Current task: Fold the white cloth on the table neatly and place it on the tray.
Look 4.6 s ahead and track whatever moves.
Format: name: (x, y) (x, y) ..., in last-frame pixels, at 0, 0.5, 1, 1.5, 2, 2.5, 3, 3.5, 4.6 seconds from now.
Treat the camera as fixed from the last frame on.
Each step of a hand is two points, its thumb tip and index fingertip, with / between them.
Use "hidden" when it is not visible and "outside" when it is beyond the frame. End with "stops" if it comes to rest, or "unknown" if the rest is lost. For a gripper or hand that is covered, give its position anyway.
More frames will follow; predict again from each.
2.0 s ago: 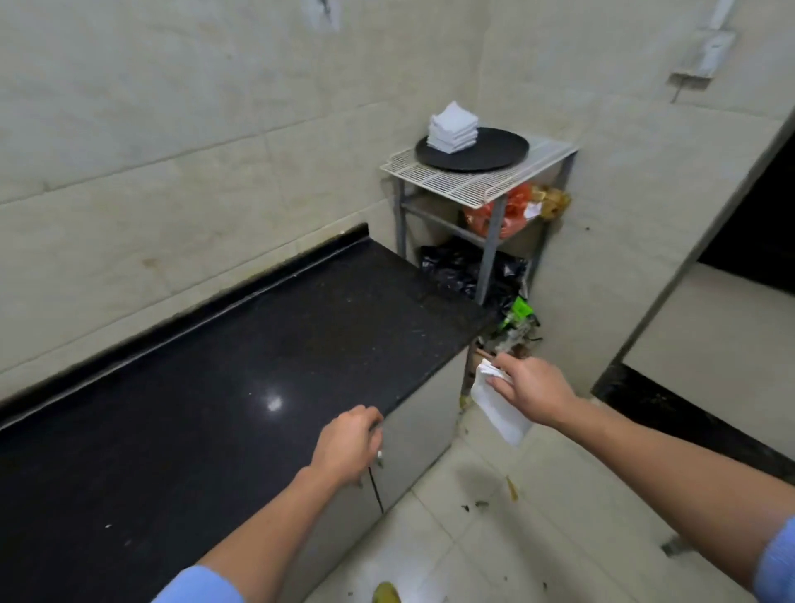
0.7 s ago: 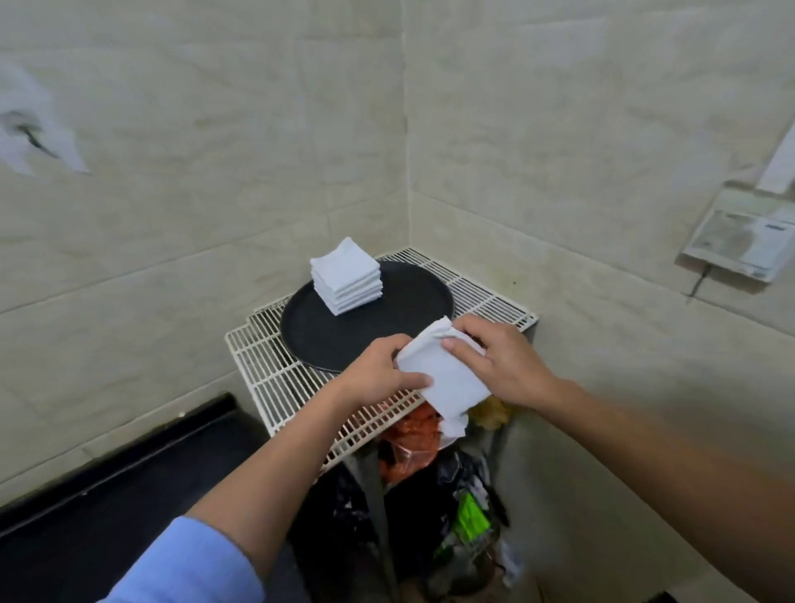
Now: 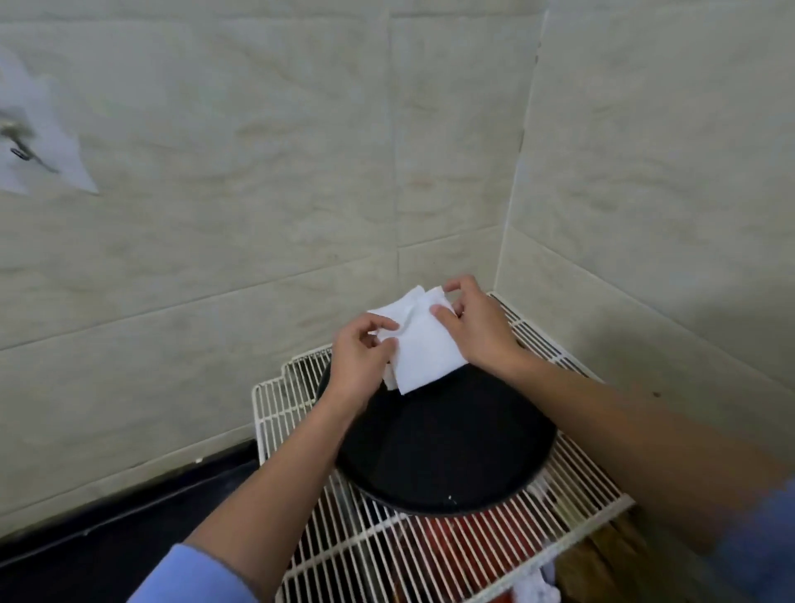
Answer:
white cloth: (424, 341) (407, 320) (416, 335) (421, 383) hidden hidden hidden hidden hidden
left hand: (390, 347)/(394, 326) (377, 331)/(371, 300) (327, 359)/(320, 340) outside unknown
right hand: (436, 305)/(444, 290) (419, 303)/(424, 297) (400, 302)/(402, 294) outside unknown

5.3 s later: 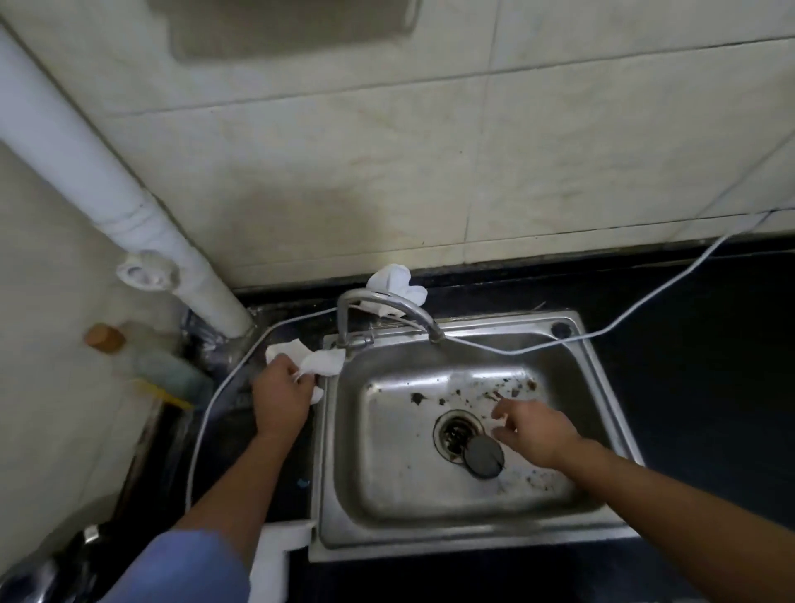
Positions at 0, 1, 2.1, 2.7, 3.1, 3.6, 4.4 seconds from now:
white cloth: (306, 364) (785, 427) (758, 424) (767, 436) (763, 443) (772, 458) (757, 447)
left hand: (307, 377)/(297, 382) (760, 437)/(758, 430) (673, 385)/(665, 379) (709, 441)/(682, 405) (744, 504)/(742, 504) (707, 538)/(729, 528) (675, 408)/(673, 404)
right hand: (492, 427)/(491, 412) outside outside outside outside outside outside

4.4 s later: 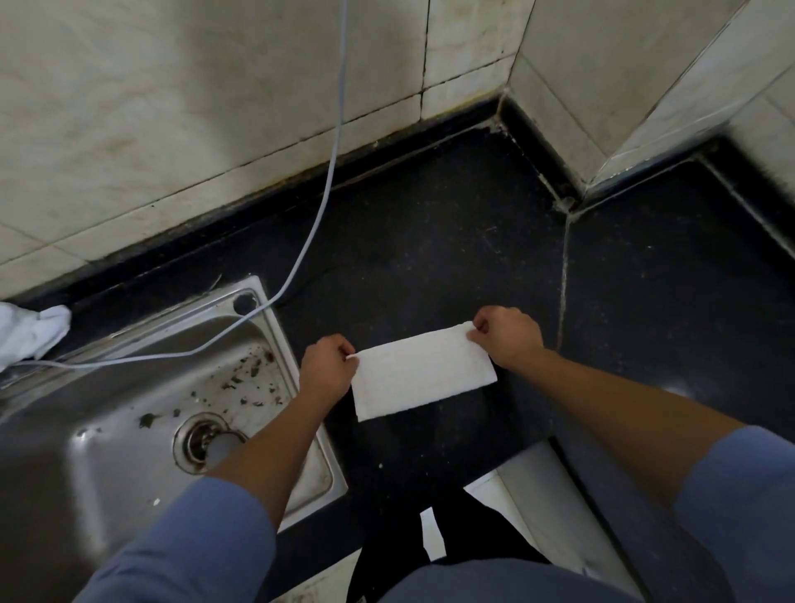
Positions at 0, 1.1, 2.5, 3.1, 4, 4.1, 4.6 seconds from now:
white cloth: (421, 370) (449, 369) (414, 382) (416, 372) (418, 367) (430, 371) (672, 553)
left hand: (352, 358)/(352, 354) (388, 422)/(391, 410) (412, 412)/(403, 378) (383, 416)/(385, 408) (334, 447)/(336, 431) (333, 433)/(336, 420) (472, 466)/(476, 452)
right hand: (471, 330)/(477, 327) (503, 361)/(518, 344) (440, 400)/(431, 371) (440, 399)/(441, 369) (413, 351)/(417, 349) (424, 349)/(435, 351) (690, 522)/(706, 530)

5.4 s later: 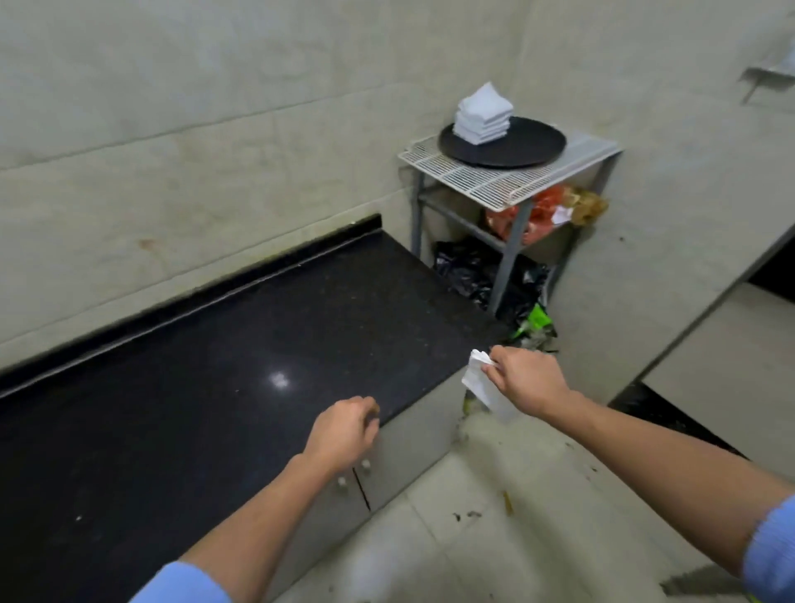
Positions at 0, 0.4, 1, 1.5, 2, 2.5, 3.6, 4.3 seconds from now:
white cloth: (488, 385) (568, 295) (602, 147) (568, 125) (497, 91) (489, 103) hidden hidden
left hand: (376, 415)/(377, 409) (480, 286)/(479, 285) (589, 156)/(582, 146) (552, 114)/(552, 121) (487, 97)/(490, 86) (478, 108)/(473, 102) (390, 417)/(377, 418) outside
right hand: (483, 364)/(498, 366) (572, 274)/(583, 284) (619, 119)/(619, 137) (576, 107)/(585, 117) (503, 74)/(502, 70) (498, 88)/(498, 83) (386, 300)/(370, 298) outside

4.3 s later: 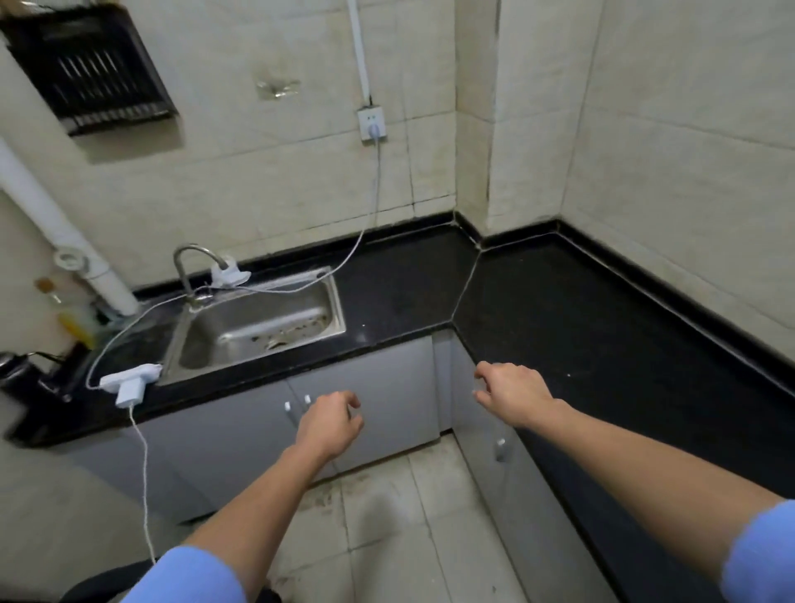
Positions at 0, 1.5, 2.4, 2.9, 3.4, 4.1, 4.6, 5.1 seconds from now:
white cloth: (229, 274) (229, 274) (262, 257) (369, 244) (410, 290) (411, 293) (404, 289) (409, 281)
left hand: (358, 415)/(359, 404) (202, 307)/(201, 308) (211, 302)/(212, 303) (293, 281)/(296, 281) (359, 299)/(360, 300) (397, 280)/(392, 279) (372, 266)/(367, 262) (386, 307)/(388, 301)
right hand: (473, 386)/(475, 371) (235, 264)/(235, 259) (267, 239)/(266, 243) (377, 228)/(373, 230) (418, 303)/(410, 304) (427, 280)/(429, 283) (429, 263)/(433, 270) (428, 261)/(431, 261)

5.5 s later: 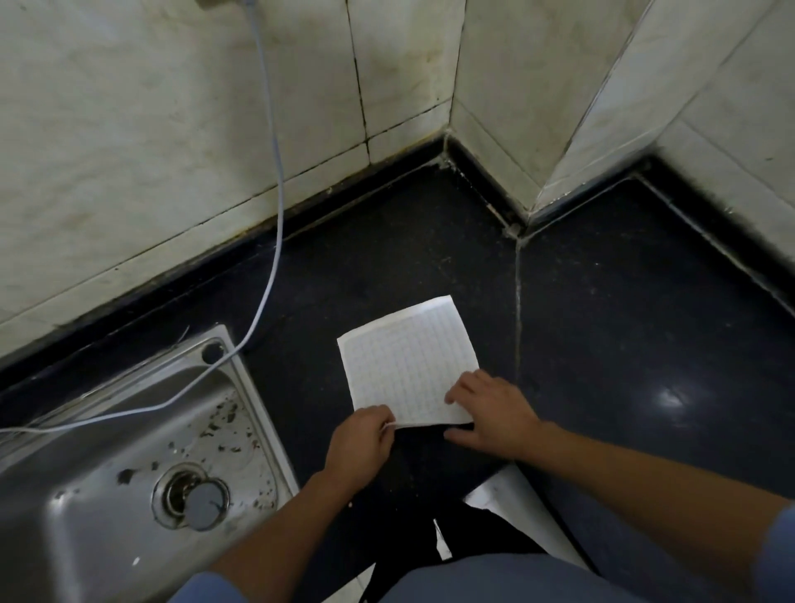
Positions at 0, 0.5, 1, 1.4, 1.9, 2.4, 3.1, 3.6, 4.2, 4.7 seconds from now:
white cloth: (409, 364) (414, 399) (410, 376) (401, 376) (403, 374) (409, 373) (373, 386) (376, 388) (377, 392) (407, 374)
left hand: (392, 422)/(389, 430) (372, 465)/(385, 459) (343, 377)/(344, 379) (354, 372)/(351, 367) (360, 438)/(357, 439) (338, 443)/(338, 437) (305, 460)/(308, 456) (362, 410)/(352, 372) (316, 474)/(303, 449) (311, 422)/(305, 402)
right hand: (450, 432)/(452, 403) (492, 421)/(490, 420) (446, 324)/(446, 321) (432, 338)/(429, 322) (487, 369)/(490, 370) (446, 345)/(454, 347) (344, 406)/(350, 390) (397, 390)/(382, 357) (363, 373)/(367, 358) (384, 356)/(398, 341)

